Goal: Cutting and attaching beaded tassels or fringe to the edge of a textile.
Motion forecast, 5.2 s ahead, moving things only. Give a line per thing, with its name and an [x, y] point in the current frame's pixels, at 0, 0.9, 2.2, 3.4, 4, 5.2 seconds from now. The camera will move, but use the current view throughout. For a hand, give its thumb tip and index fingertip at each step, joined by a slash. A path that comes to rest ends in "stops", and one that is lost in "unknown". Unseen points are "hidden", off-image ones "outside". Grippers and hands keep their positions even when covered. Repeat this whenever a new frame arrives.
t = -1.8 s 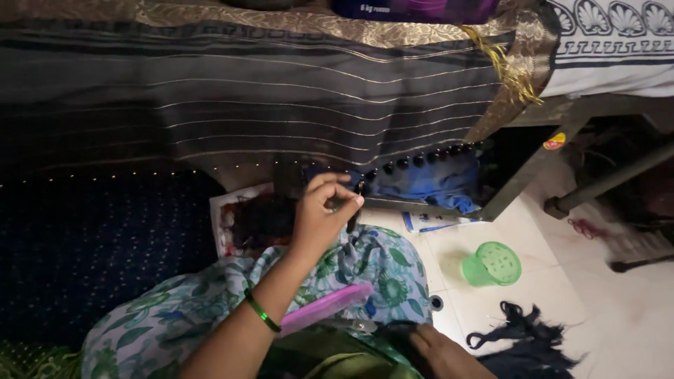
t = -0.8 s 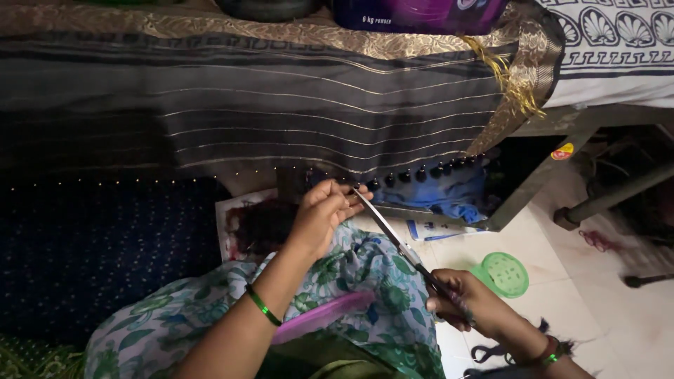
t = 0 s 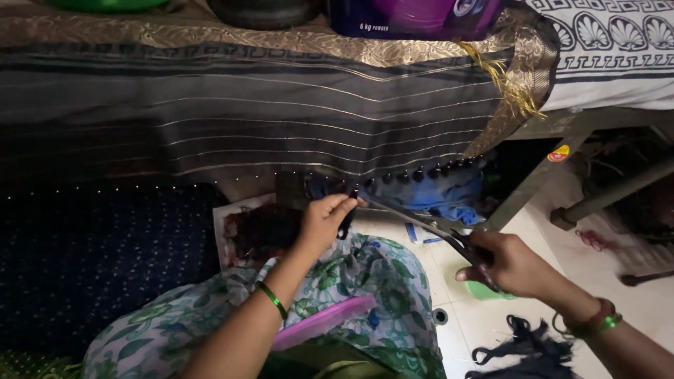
black-handled scissors: [449, 238] [426, 222] hidden [398, 320] stops
black thread bundle: [347, 218] [348, 224] [300, 249] [399, 234] [409, 229] [372, 225]
sewing needle: hidden hidden hidden [419, 217] [403, 213] [360, 214]
left hand: [354, 202]/[360, 202] [355, 206]/[360, 208] [257, 245]/[268, 245] [344, 235]/[339, 208] [343, 196]/[345, 198] [354, 226]/[353, 227]
right hand: [455, 278]/[473, 256] [439, 250]/[451, 239] [329, 259]/[321, 254] [433, 201]/[436, 201] [412, 215]/[413, 213] [383, 220]/[368, 208]

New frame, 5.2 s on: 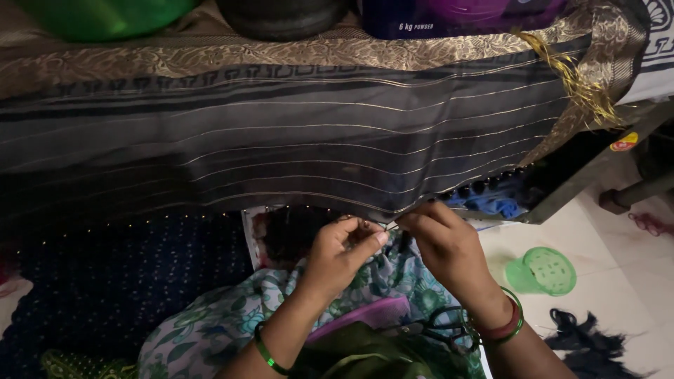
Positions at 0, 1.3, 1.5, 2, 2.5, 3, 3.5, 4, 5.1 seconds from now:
black thread bundle: [404, 238] [390, 251] [395, 261] [389, 251] [398, 255] [395, 247] [442, 202] [435, 252] [394, 230]
sewing needle: [391, 225] [402, 215] hidden hidden hidden [431, 200] [516, 149] [504, 259] hidden
left hand: [384, 237]/[383, 237] [388, 219]/[402, 225] [402, 226]/[413, 225] [406, 210]/[415, 227] [400, 210]/[408, 227] [402, 217]/[408, 232] [398, 223]/[406, 236] [385, 242]/[390, 233] [380, 218]/[388, 216]
right hand: [417, 231]/[401, 219] [419, 231]/[416, 226] [431, 223]/[429, 217] [425, 217]/[431, 213] [437, 200]/[444, 200] [459, 175]/[470, 177] [547, 128]/[561, 132] [547, 222]/[539, 220] [394, 226]/[379, 230]

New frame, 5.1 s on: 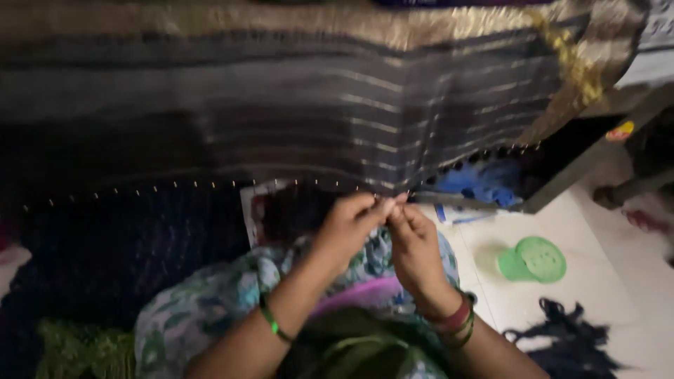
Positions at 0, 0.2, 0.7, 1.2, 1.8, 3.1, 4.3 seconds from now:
pink comb: [356, 296] [356, 296] [348, 305] [445, 252] [440, 261] [351, 290] [351, 290]
black thread bundle: [396, 213] [391, 217] [372, 209] [377, 218] [383, 223] [395, 230] [393, 226]
left hand: [383, 200]/[391, 199] [388, 200]/[396, 202] [381, 189]/[391, 200] [386, 196]/[391, 204] [382, 195]/[387, 205] [389, 213]/[397, 215] [394, 210]/[397, 206]
right hand: [396, 210]/[381, 212] [411, 208]/[398, 207] [363, 301]/[349, 289] [434, 249]/[412, 241] [422, 265]/[414, 256] [465, 214]/[463, 204] [622, 36]/[608, 43]

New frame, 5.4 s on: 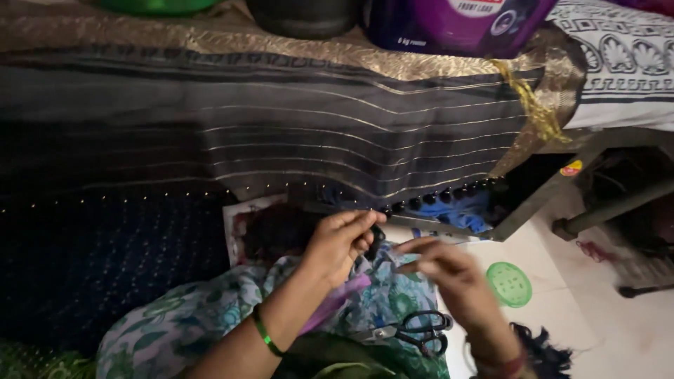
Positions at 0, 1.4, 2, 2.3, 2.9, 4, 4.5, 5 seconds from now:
black thread bundle: [375, 238] [358, 249] [362, 255] [364, 235] [362, 233] [359, 221] [354, 241] [356, 216]
gold thread strand: [398, 253] [363, 248] [378, 224] [363, 220] [370, 207] hidden [372, 225] [369, 223]
left hand: [369, 216]/[379, 220] [370, 218]/[380, 222] [375, 234]/[376, 232] [366, 230]/[371, 224] [366, 228]/[366, 222] [363, 232]/[359, 226] [360, 233]/[362, 225] [356, 230]/[358, 221]
right hand: [423, 264]/[419, 270] [367, 258]/[371, 236] [396, 216]/[388, 210] [365, 228]/[357, 219] [383, 190]/[377, 179] [365, 217]/[359, 208] [402, 242]/[389, 233] [360, 219]/[360, 212]

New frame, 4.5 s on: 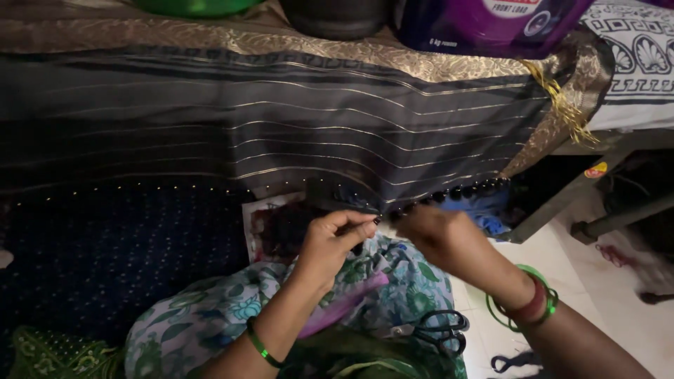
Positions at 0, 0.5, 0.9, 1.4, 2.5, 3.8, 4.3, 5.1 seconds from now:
black thread bundle: [364, 236] [368, 211] [371, 230] [371, 235] [383, 221] [385, 227] [382, 231] [382, 214]
left hand: [371, 229]/[373, 220] [367, 225]/[370, 216] [373, 221]/[373, 216] [365, 208]/[361, 208] [386, 232]/[382, 227] [384, 246]/[383, 239] [367, 226]/[379, 204] [366, 219]/[361, 221]
right hand: [413, 238]/[401, 229] [372, 214]/[372, 207] [383, 218]/[385, 218] [385, 216]/[384, 219] [406, 229]/[398, 222] [394, 208]/[397, 205] [395, 230]/[391, 230] [401, 226]/[396, 216]

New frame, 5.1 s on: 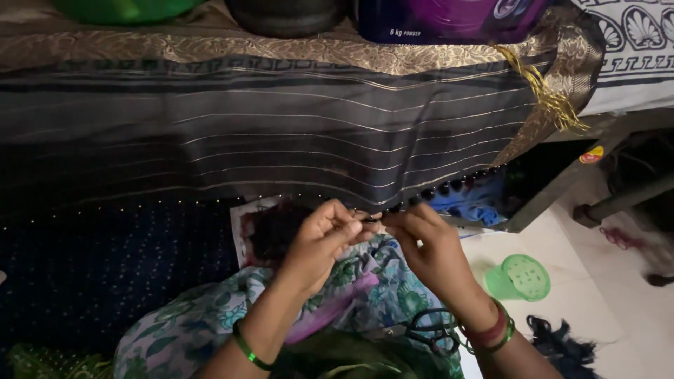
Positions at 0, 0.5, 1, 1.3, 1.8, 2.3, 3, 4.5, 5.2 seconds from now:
black-handled scissors: [415, 331] [415, 331] [415, 331] [415, 331] [415, 331] [415, 331] [408, 336] [448, 282] [476, 265]
black thread bundle: [369, 223] [368, 228] [369, 236] [370, 242] [370, 242] [370, 242] [370, 237] [365, 226] [358, 207]
gold thread strand: [373, 219] [372, 220] [375, 227] [377, 232] [378, 237] [372, 231] [361, 214] [356, 205] hidden
left hand: [357, 224]/[351, 226] [367, 228]/[368, 225] [365, 232]/[361, 224] [371, 239]/[368, 233] [372, 243]/[370, 236] [354, 227]/[352, 229] [357, 222]/[350, 221] [347, 212]/[344, 216] [363, 186]/[364, 179]
right hand: [392, 230]/[387, 220] [380, 229]/[378, 202] [378, 234]/[370, 221] [385, 244]/[381, 229] [387, 242]/[385, 236] [391, 232]/[397, 234] [433, 362]/[414, 336] [461, 309]/[461, 306] [481, 302]/[499, 292]

